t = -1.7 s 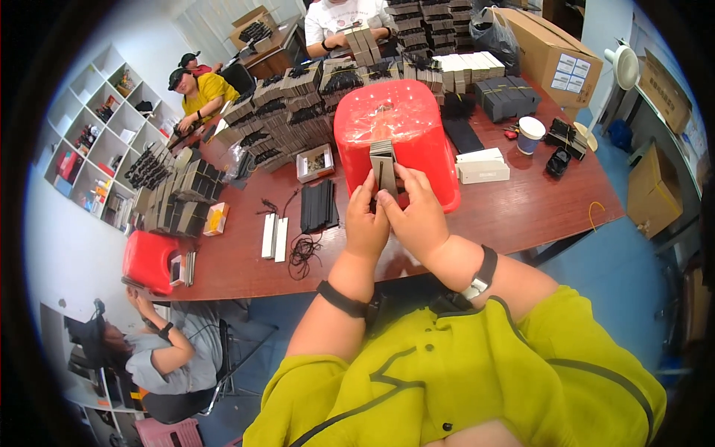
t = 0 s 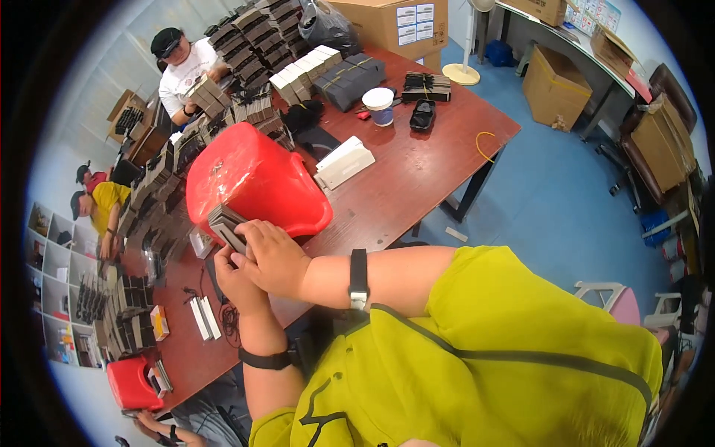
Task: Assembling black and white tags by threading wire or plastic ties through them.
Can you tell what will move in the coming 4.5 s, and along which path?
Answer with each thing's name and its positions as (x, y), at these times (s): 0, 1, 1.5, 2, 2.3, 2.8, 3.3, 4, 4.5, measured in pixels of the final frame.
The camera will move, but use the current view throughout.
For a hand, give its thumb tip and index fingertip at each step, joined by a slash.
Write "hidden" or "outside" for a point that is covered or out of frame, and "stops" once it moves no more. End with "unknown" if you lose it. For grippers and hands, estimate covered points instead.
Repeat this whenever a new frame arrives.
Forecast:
grey tag with black cord: (231, 235) (270, 253) (269, 259) (281, 285) (306, 293) (299, 279) (300, 283) (290, 295) (298, 287)
left hand: (249, 245)/(232, 247) (239, 263)/(233, 247) (239, 256)/(242, 252) (258, 277)/(261, 276) (279, 282)/(286, 277) (280, 274)/(280, 264) (272, 279)/(260, 263) (299, 280)/(283, 262) (303, 295)/(284, 273)
right hand: (238, 259)/(240, 231) (254, 255)/(250, 249) (233, 226)/(232, 228) (264, 244)/(262, 247) (287, 248)/(284, 254) (287, 258)/(277, 267) (280, 273)/(268, 272) (283, 232)/(289, 231) (320, 208)/(320, 215)

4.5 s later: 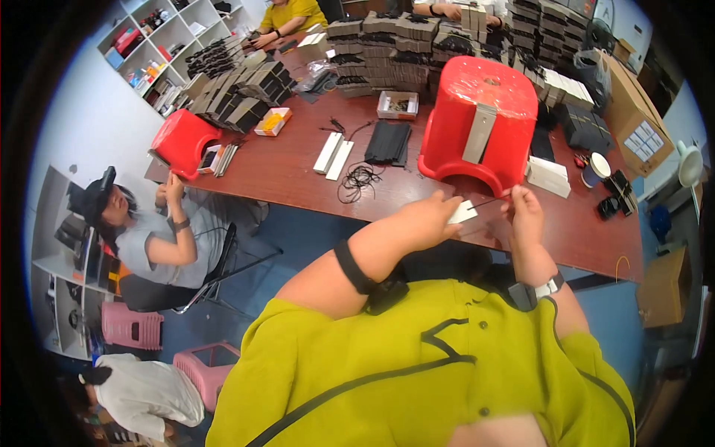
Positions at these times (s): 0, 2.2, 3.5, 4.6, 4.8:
grey tag with black cord: (456, 215) (336, 156) stops
rubber-banded bundle of tags: (621, 193) (496, 223) (534, 218) stops
left hand: (457, 224)/(456, 195) (500, 231)/(504, 218) (543, 193)/(531, 193) (523, 183)/(517, 182) (526, 187)/(518, 176)
right hand: (521, 187)/(514, 190) (521, 234)/(502, 211) (537, 238)/(544, 182) (520, 258)/(542, 188) (518, 254)/(541, 189)

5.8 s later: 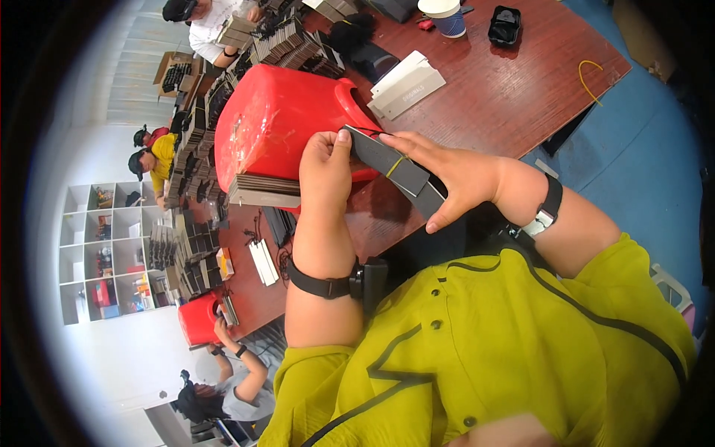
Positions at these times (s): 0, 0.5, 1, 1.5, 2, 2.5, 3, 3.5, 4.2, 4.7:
rubber-banded bundle of tags: (409, 179) (410, 172) (410, 169) (410, 168) (405, 168) (403, 155) stops
grey ORIGINALS tag with black strip: (388, 161) (285, 116) (328, 169) (345, 202) (356, 196) (356, 193) (362, 182) (366, 186) (363, 188) (377, 191)
black tag cord: hidden (240, 93) (301, 142) (313, 150) (324, 158) (305, 162) (314, 160) (319, 160) (312, 162) (309, 165)
left hand: (345, 130)/(351, 138) (228, 107)/(232, 115) (267, 149)/(279, 150) (310, 153)/(336, 152) (305, 156)/(334, 141) (303, 173)/(321, 146) (302, 170)/(327, 143) (300, 171)/(328, 141) (294, 176)/(326, 141) (321, 161)/(328, 154)
right hand: (434, 230)/(385, 136) (436, 224)/(389, 148) (431, 222)/(401, 156) (429, 227)/(395, 138) (418, 223)/(394, 135) (394, 231)/(401, 207) (400, 207)/(417, 190) (399, 223)/(414, 196) (404, 218)/(416, 201) (409, 188)/(402, 204)

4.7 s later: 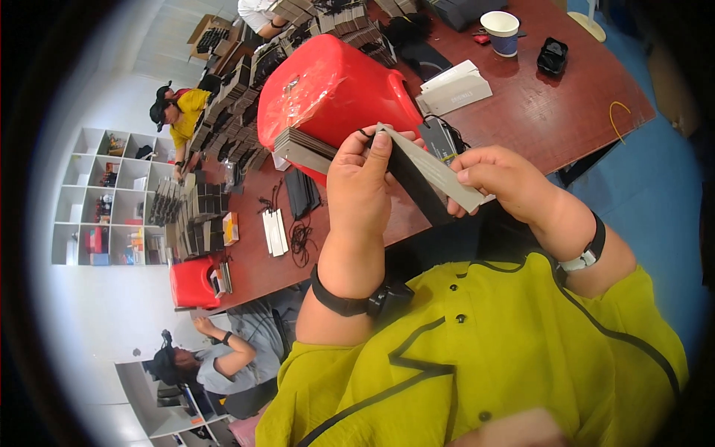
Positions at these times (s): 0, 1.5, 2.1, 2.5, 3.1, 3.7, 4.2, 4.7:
grey ORIGINALS tag with black strip: (428, 172) (365, 304) (360, 304) (380, 288) (382, 285) (388, 277) (369, 292) (389, 288)
black tag cord: (368, 134) (329, 283) (342, 303) (319, 316) (323, 314) (356, 278) (350, 290) (318, 271)
left hand: (381, 133)/(387, 129) (328, 291)/(327, 284) (340, 303)/(336, 303) (311, 317)/(307, 322) (320, 316)/(314, 316) (358, 307)/(354, 298) (361, 295)/(351, 281) (327, 276)/(321, 260)
right hand: (460, 175)/(447, 190) (348, 285)/(347, 289) (360, 304)/(361, 306) (369, 274)/(363, 279) (377, 268)/(365, 278) (376, 279)/(366, 254) (365, 299)/(361, 268) (374, 269)/(365, 268)

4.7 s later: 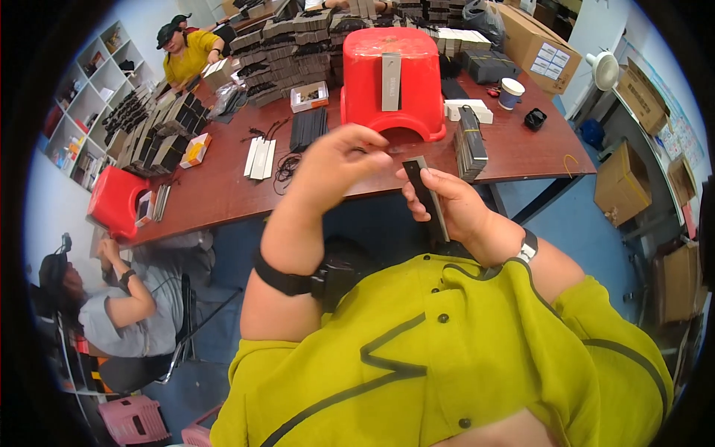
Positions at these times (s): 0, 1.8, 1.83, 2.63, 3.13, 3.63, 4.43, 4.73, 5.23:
grey ORIGINALS tag with black strip: (426, 196) (431, 221) (431, 221) (415, 202) (409, 182) (413, 221) (442, 180) (451, 179) (436, 188)
black tag cord: (374, 151) hidden hidden hidden hidden hidden (412, 167) (399, 165) (402, 166)
left hand: (385, 156)/(382, 142) (422, 180)/(421, 174) (421, 180)/(420, 175) (397, 170)/(391, 172) (391, 186)/(396, 159) (391, 210)/(404, 181) (401, 157)/(408, 154) (366, 167)/(360, 169) (400, 162)/(403, 159)
right hand: (427, 167)/(405, 174) (440, 177)/(395, 194) (441, 176)/(395, 196) (421, 181)/(391, 200) (405, 206)/(401, 183) (417, 182)/(389, 205) (419, 175)/(417, 172) (434, 169)/(433, 168) (431, 166)/(418, 175)

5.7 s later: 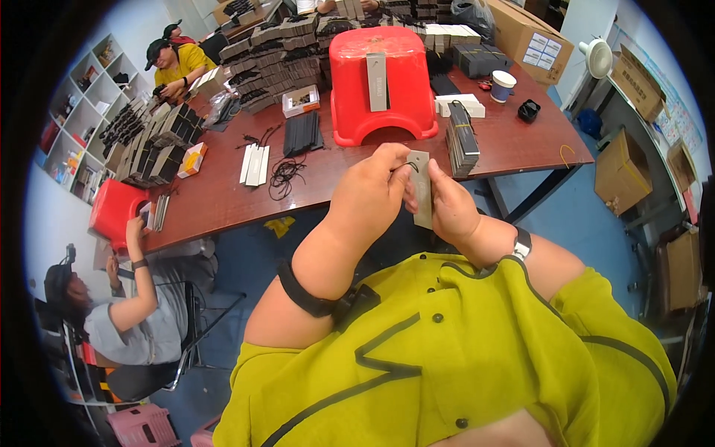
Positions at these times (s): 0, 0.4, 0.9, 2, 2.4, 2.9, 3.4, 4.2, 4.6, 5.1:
grey ORIGINALS tag with black strip: (420, 189) (419, 189) (421, 190) (418, 190) (418, 189) (420, 180) (409, 167) (374, 96) stops
left hand: (405, 171)/(404, 158) (408, 166)/(400, 168) (405, 162)/(403, 169) (406, 169)/(405, 177) (407, 165)/(406, 176) (409, 166)/(408, 171) (399, 170)/(404, 150) (368, 79)/(368, 81) (367, 76)/(366, 79) (360, 81)/(358, 75)
right hand: (432, 160)/(405, 176) (430, 161)/(404, 177) (432, 163)/(401, 175) (427, 164)/(407, 181) (425, 165)/(406, 181) (425, 171)/(411, 171) (414, 184)/(412, 167) (375, 87)/(374, 88) (382, 81)/(378, 85) (381, 82)/(381, 83)

